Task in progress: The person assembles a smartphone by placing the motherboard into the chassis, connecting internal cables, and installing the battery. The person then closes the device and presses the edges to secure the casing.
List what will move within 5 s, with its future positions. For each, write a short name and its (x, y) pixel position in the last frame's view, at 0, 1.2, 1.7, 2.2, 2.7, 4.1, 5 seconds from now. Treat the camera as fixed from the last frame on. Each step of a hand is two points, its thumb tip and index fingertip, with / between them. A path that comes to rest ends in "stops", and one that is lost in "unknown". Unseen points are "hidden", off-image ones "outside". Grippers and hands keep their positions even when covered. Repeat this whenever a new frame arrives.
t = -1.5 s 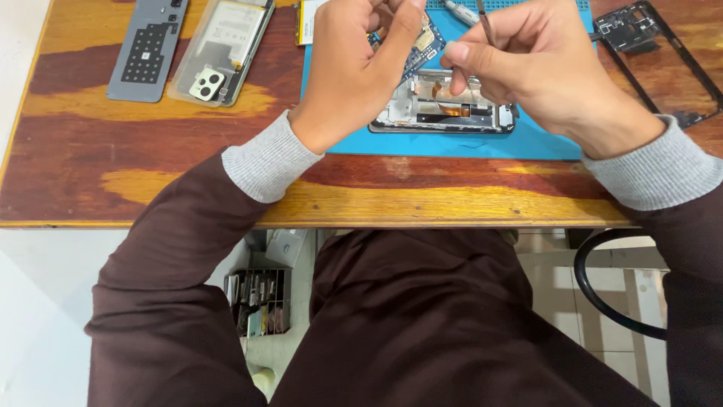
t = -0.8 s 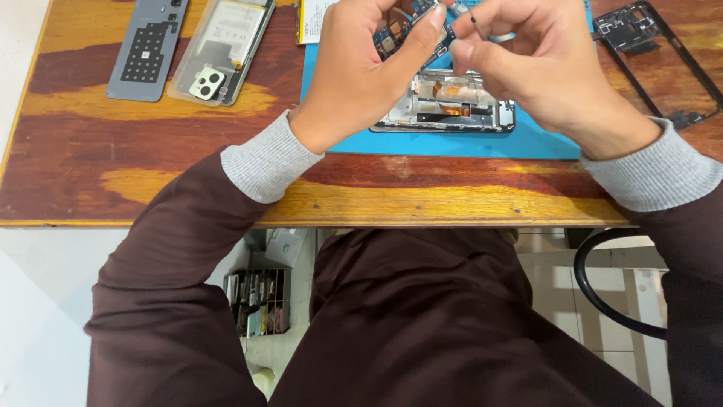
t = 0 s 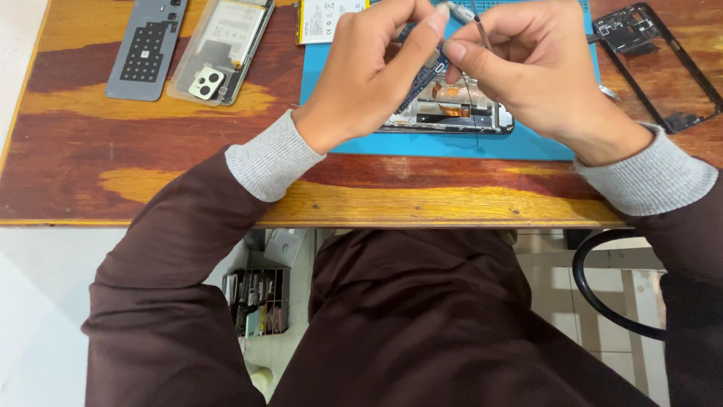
blue phone motherboard: (423, 68) (386, 47) (410, 58) (398, 100) (393, 91) (388, 83) (392, 91)
metal tweezers: (481, 31) hidden (454, 43) (427, 69) (423, 67) hidden hidden
left hand: (440, 24)/(430, 43) (388, 38)/(391, 13) (399, 27)/outside (383, 46)/(377, 33) (383, 132)/(391, 60) (381, 123)/(392, 57) (387, 118)/(393, 71)
right hand: (456, 51)/(450, 58) (446, 74)/(457, 25) (411, 105)/(427, 31) (411, 137)/(404, 68) (408, 139)/(402, 61) (427, 139)/(412, 75) (436, 133)/(422, 79)

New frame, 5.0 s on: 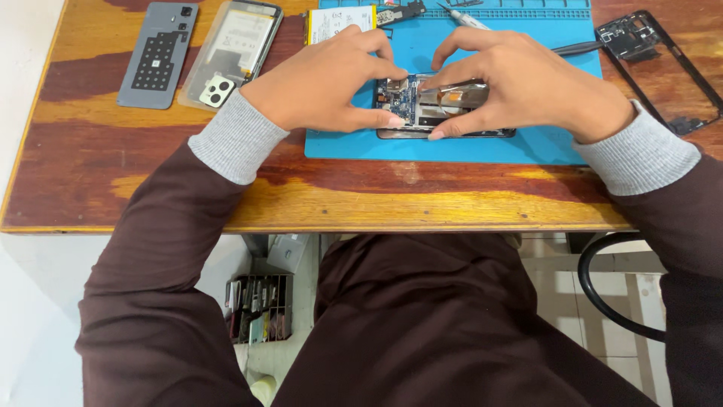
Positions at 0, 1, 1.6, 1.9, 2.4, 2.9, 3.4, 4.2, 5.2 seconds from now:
metal tweezers: hidden hidden hidden hidden hidden hidden hidden (432, 74) (494, 38)

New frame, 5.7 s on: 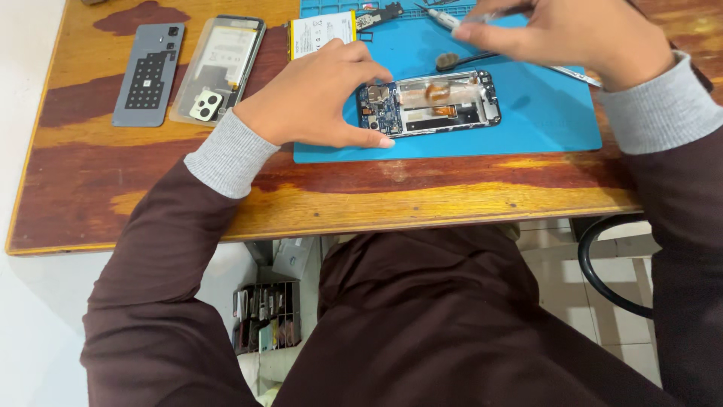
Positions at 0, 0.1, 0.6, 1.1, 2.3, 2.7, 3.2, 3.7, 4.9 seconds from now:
metal tweezers: (497, 14) (484, 43) hidden hidden (424, 81) (424, 77) (430, 76) (431, 76) (433, 66)
right hand: (469, 38)/(477, 18) (448, 69)/(447, 50) (418, 140)/(405, 96) (412, 155)/(401, 101) (423, 90)/(405, 78) (428, 85)/(412, 71) (431, 87)/(420, 73) (430, 87)/(421, 74) (446, 65)/(432, 57)

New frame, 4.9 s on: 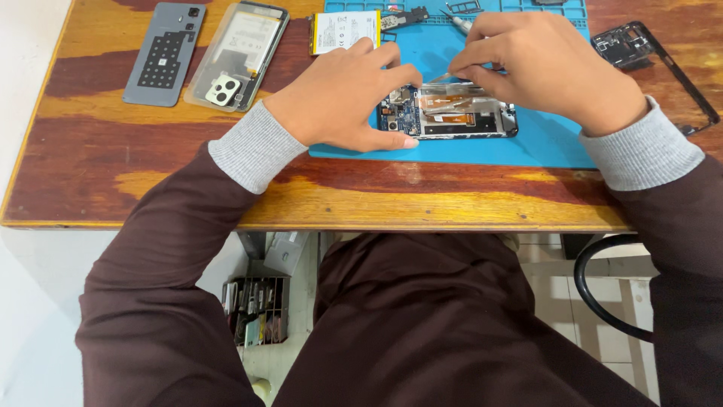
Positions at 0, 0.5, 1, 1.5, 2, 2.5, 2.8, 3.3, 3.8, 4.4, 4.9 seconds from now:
metal tweezers: (458, 74) (504, 66) (542, 54) (538, 63) (526, 55) (524, 63) (526, 63) (521, 66) (518, 68) (523, 71) (521, 75)
left hand: (407, 147)/(412, 84) (408, 146)/(413, 87) (412, 154)/(410, 86) (426, 156)/(412, 73) (480, 163)/(461, 78) (476, 168)/(469, 77) (474, 167)/(467, 79) (471, 170)/(468, 79) (470, 169)/(469, 80) (468, 169)/(478, 82) (466, 170)/(480, 82)
right hand: (470, 74)/(458, 64) (510, 70)/(501, 62) (530, 69)/(525, 56) (526, 74)/(527, 59) (513, 63)/(511, 48) (512, 77)/(509, 60) (517, 77)/(510, 61) (512, 77)/(507, 61) (514, 76)/(509, 63) (513, 83)/(518, 63) (511, 86)/(519, 69)

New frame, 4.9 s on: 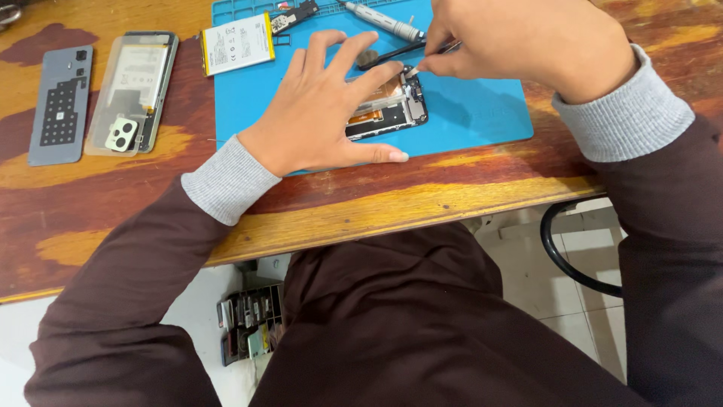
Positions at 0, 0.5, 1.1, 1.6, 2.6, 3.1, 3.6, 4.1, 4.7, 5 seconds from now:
metal tweezers: (441, 51) (419, 65) (431, 57) (413, 73) (412, 69) (419, 64) (419, 63) (423, 71) (413, 83) (419, 78)
right hand: (432, 65)/(438, 44) (423, 65)/(429, 45) (427, 60)/(435, 44) (426, 67)/(432, 51) (426, 51)/(433, 42) (425, 66)/(423, 49) (420, 68)/(415, 57) (424, 101)/(433, 85) (415, 102)/(415, 91) (432, 84)/(435, 68)

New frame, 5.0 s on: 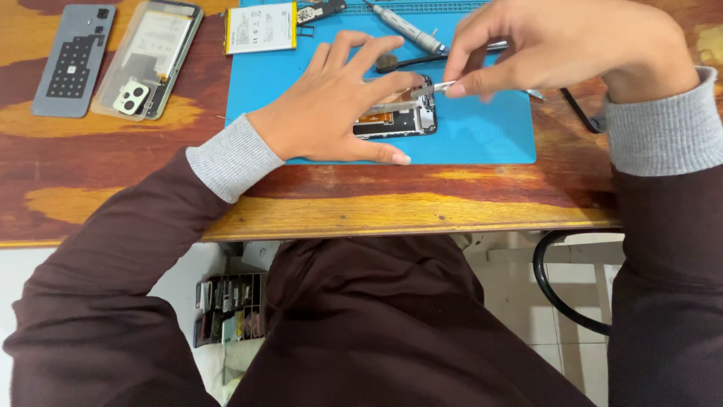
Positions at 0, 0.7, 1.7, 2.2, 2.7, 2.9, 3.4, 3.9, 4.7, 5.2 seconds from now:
metal tweezers: (441, 87) (444, 51) (453, 108) (443, 112) (446, 108) (445, 110) (445, 109) (439, 111) (447, 103) (440, 61)
left hand: (400, 166)/(414, 84) (401, 167)/(413, 83) (400, 166)/(415, 83) (402, 166)/(417, 80) (397, 168)/(413, 87) (397, 165)/(413, 85) (399, 166)/(415, 84) (397, 165)/(412, 81) (396, 163)/(411, 84) (400, 156)/(402, 64)
right hand: (453, 94)/(457, 79) (453, 57)/(451, 52) (475, 105)/(478, 90) (482, 95)/(490, 79) (461, 111)/(470, 103) (464, 107)/(472, 90) (466, 108)/(476, 86) (459, 113)/(476, 92) (453, 109)/(472, 92) (449, 85)/(437, 67)

